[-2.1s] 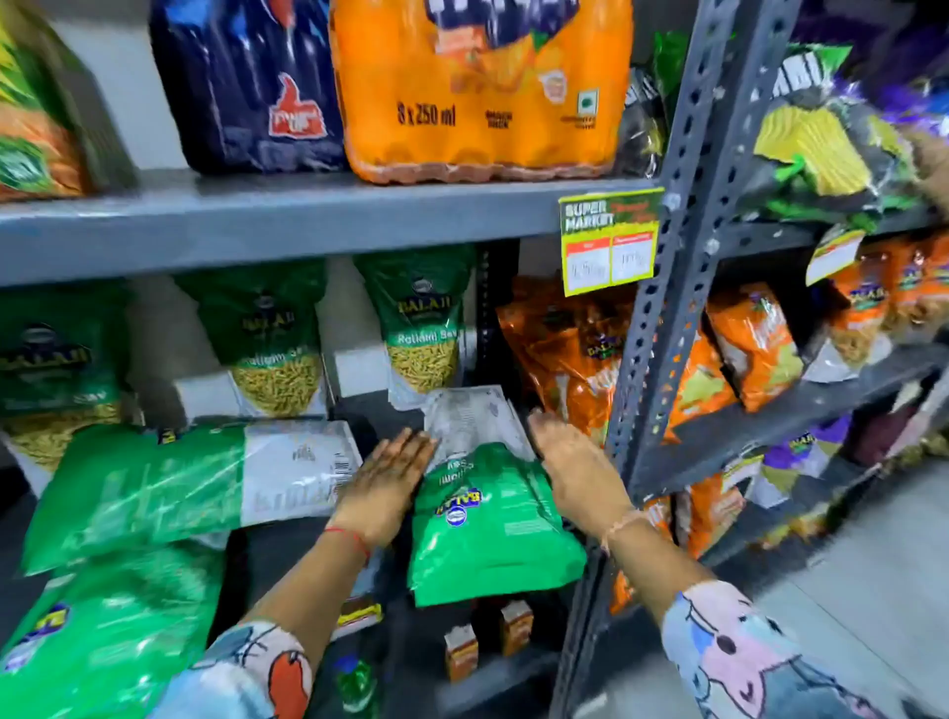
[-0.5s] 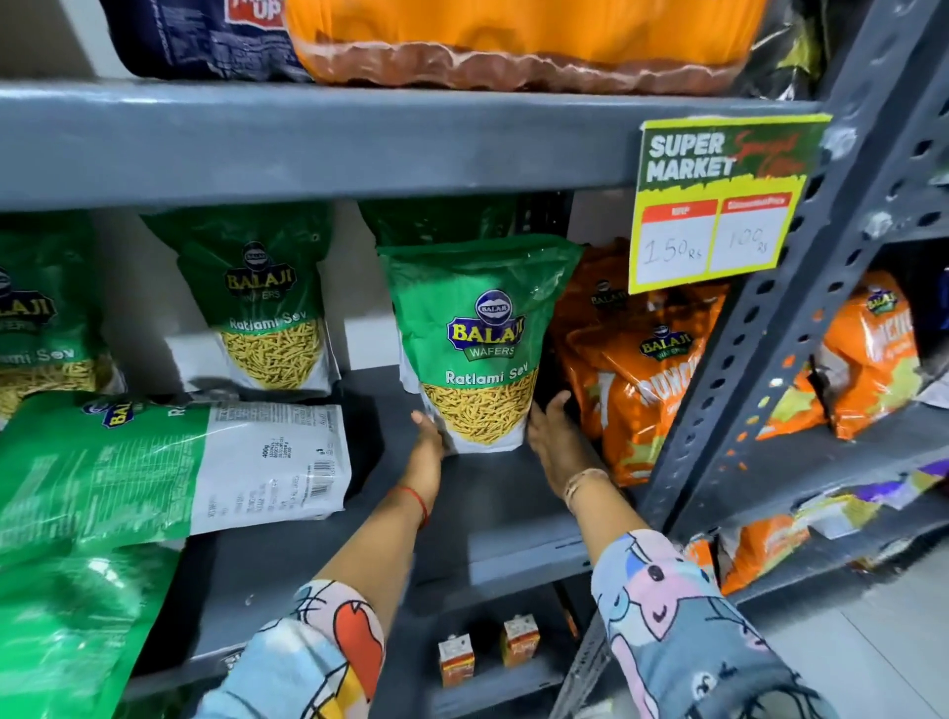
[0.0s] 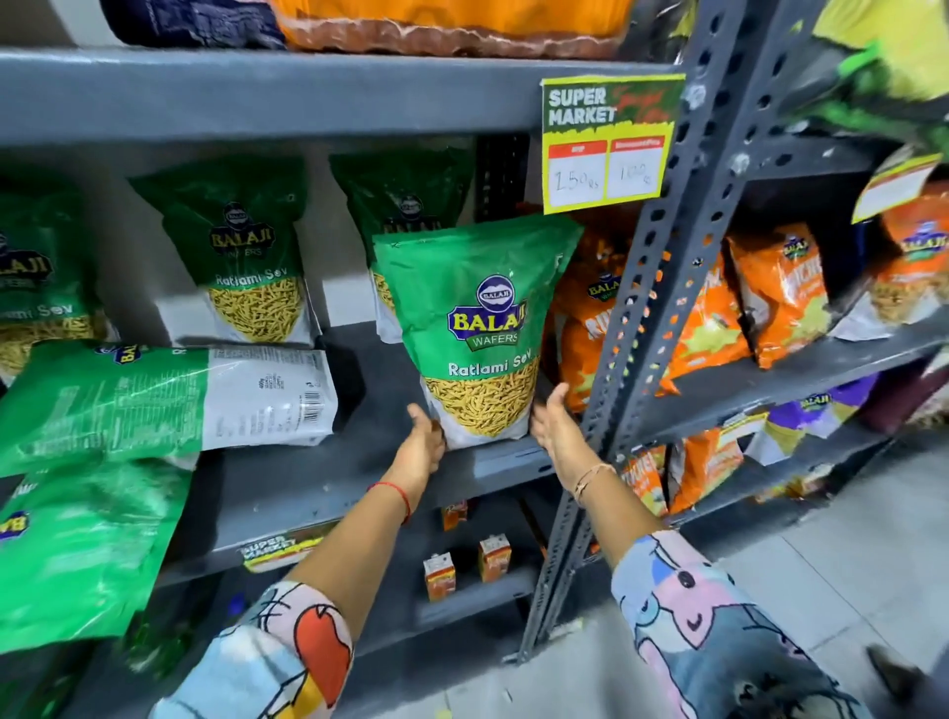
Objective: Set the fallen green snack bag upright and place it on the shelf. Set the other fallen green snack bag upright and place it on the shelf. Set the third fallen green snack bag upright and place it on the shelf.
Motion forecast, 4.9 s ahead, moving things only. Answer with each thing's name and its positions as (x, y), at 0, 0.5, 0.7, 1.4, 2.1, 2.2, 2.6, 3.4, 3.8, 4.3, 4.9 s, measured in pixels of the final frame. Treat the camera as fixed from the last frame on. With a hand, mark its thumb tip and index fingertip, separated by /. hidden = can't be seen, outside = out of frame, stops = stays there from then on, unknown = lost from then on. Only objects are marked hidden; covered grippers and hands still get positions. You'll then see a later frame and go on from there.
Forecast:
green Balaji Ratlami Sev bag: (160, 403) (160, 403) (160, 403) (171, 402) (284, 324) (284, 325) (282, 350) (307, 362) (311, 371) (283, 375) (283, 375)
green Balaji Ratlami Sev bag: (86, 534) (86, 534) (86, 534) (86, 534) (86, 534) (86, 534) (86, 534) (86, 534) (86, 534) (86, 534) (100, 490)

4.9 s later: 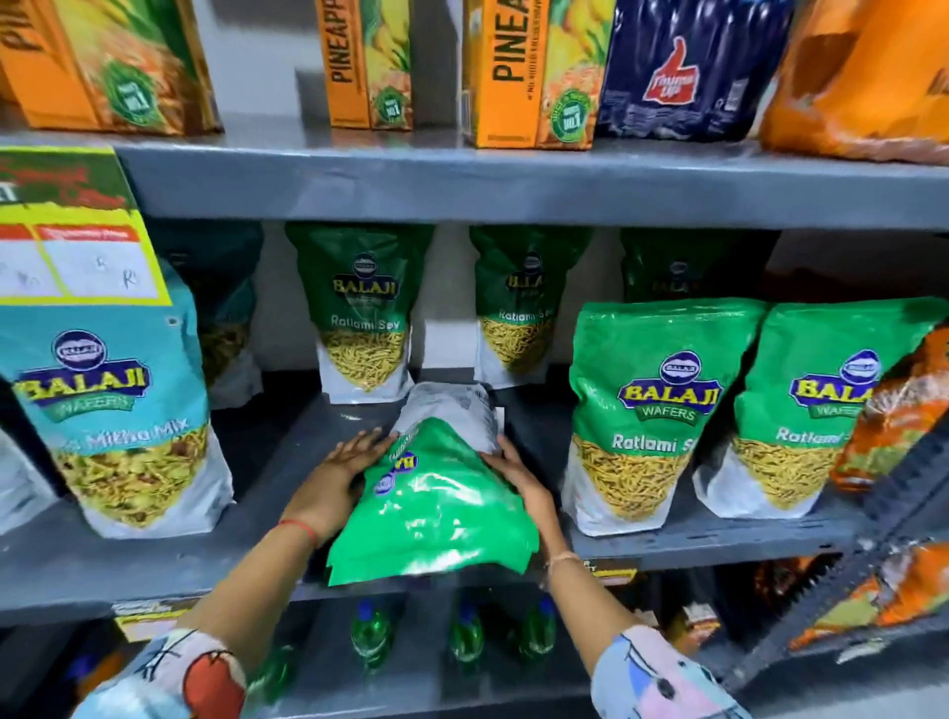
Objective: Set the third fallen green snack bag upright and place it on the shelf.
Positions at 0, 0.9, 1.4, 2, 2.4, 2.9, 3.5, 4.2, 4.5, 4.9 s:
green Balaji Ratlami Sev bag: (434, 486) (454, 373) (459, 411) (399, 412) (336, 411) (332, 415) (337, 411) (333, 414) (336, 415) (308, 415)
left hand: (363, 478)/(382, 422) (404, 420)/(420, 455) (402, 472)/(417, 499) (373, 521)/(356, 477) (312, 507)/(293, 460) (226, 384)/(231, 377) (261, 453)/(265, 443) (309, 519)/(303, 495) (309, 528)/(300, 505) (389, 540)/(377, 559)
right hand: (489, 485)/(490, 442) (470, 438)/(483, 421) (475, 486)/(496, 458) (424, 509)/(427, 475) (371, 498)/(376, 456) (424, 384)/(418, 385) (412, 449)/(397, 438) (380, 497)/(384, 488) (374, 510)/(383, 488) (551, 558)/(538, 561)

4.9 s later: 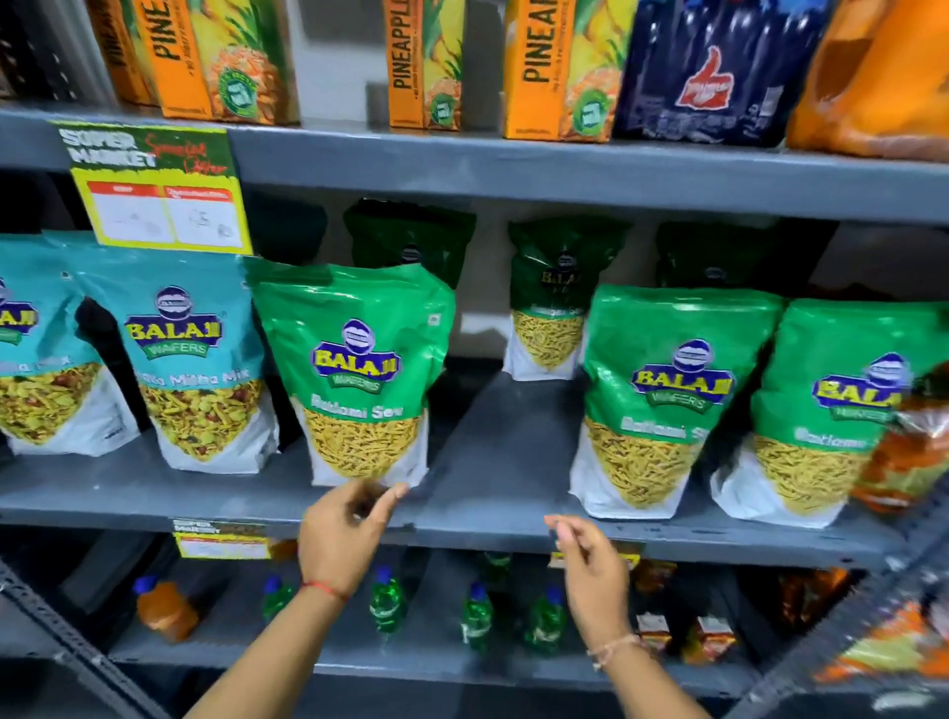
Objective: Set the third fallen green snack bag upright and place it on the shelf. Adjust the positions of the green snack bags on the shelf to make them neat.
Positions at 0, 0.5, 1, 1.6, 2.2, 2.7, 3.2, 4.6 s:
green Balaji Ratlami Sev bag: (830, 411) (830, 411) (830, 411) (830, 411) (830, 411) (830, 411) (797, 415) (764, 406)
green Balaji Ratlami Sev bag: (664, 400) (649, 399) (571, 389) (561, 388) stops
left hand: (405, 488)/(393, 502) (645, 501)/(585, 440) (561, 477)/(531, 436) (496, 375)/(501, 357) (471, 376)/(489, 381) (678, 471)/(649, 459) (798, 499)/(730, 453) (687, 378)/(676, 373)
right hand: (554, 529)/(540, 527) (669, 497)/(687, 447) (591, 470)/(597, 437) (625, 366)/(619, 354) (622, 391)/(626, 377) (860, 498)/(874, 479) (805, 482)/(816, 455) (873, 349)/(882, 347)

